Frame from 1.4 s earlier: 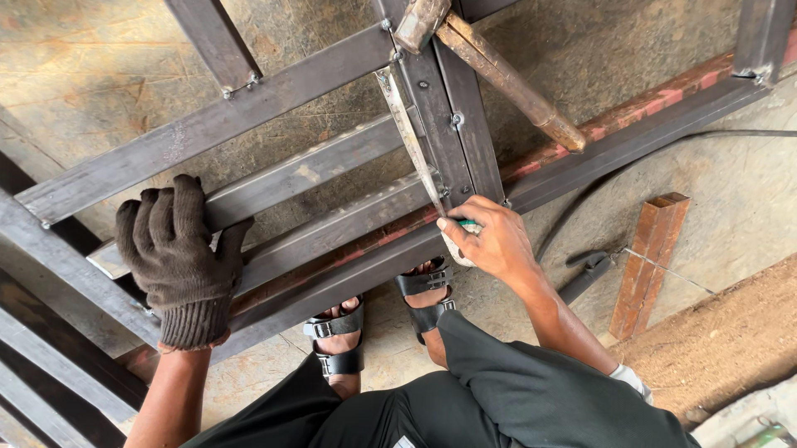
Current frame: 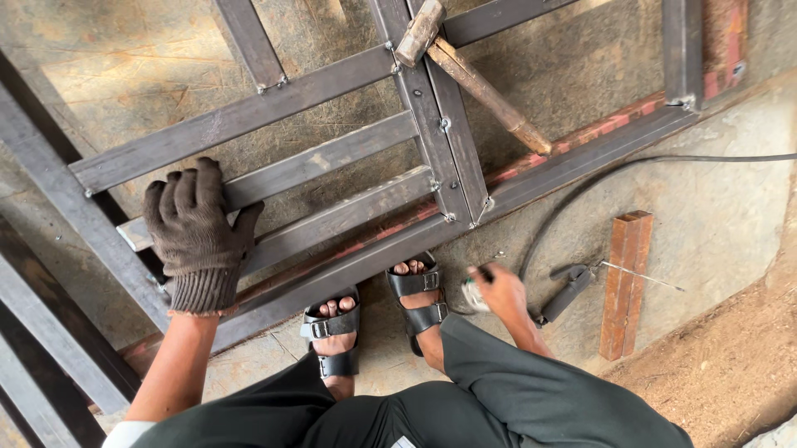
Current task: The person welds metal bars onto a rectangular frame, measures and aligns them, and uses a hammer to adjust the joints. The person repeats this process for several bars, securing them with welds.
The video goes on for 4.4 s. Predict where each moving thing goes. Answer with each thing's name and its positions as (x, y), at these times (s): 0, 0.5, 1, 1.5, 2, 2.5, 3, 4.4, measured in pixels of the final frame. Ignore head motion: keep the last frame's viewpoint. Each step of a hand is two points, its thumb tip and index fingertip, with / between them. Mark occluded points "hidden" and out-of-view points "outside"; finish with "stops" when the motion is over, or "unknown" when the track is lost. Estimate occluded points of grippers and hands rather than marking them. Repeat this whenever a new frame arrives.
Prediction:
welding electrode holder: (568, 289) (572, 284) (624, 274) (524, 280) (486, 255) (486, 258) (479, 255) (597, 261)
short steel bar: (274, 178) (274, 174) (275, 173) (272, 172) (274, 173) (276, 172) (274, 171) (274, 158)
left hand: (262, 206)/(211, 165) (245, 208)/(200, 172) (230, 214)/(187, 185) (229, 212)/(187, 186) (230, 215)/(188, 187) (228, 212)/(184, 190) (226, 216)/(183, 185) (231, 201)/(191, 167)
right hand: (473, 268)/(488, 271) (541, 278)/(574, 287) (607, 259)/(630, 256) (504, 288)/(515, 263) (468, 263)/(476, 247) (466, 265)/(475, 250) (458, 260)/(471, 248) (572, 245)/(606, 255)

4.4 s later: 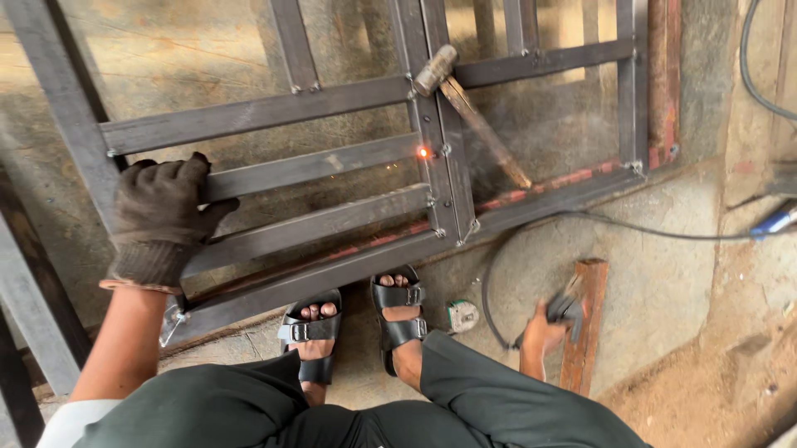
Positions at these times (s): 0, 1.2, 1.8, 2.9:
tape measure: (462, 316) (461, 295) (267, 265) (189, 347)
welding electrode holder: (563, 307) (526, 296) hidden hidden
hammer with wooden handle: (473, 119) (473, 119) (473, 119) (475, 97)
left hand: (233, 206)/(202, 167) (318, 228)/(339, 246) (312, 255)/(311, 193) (211, 346)/(221, 350)
right hand: (540, 293)/(568, 306) (449, 301)/(451, 287) (353, 246)/(341, 213) (480, 132)/(503, 113)

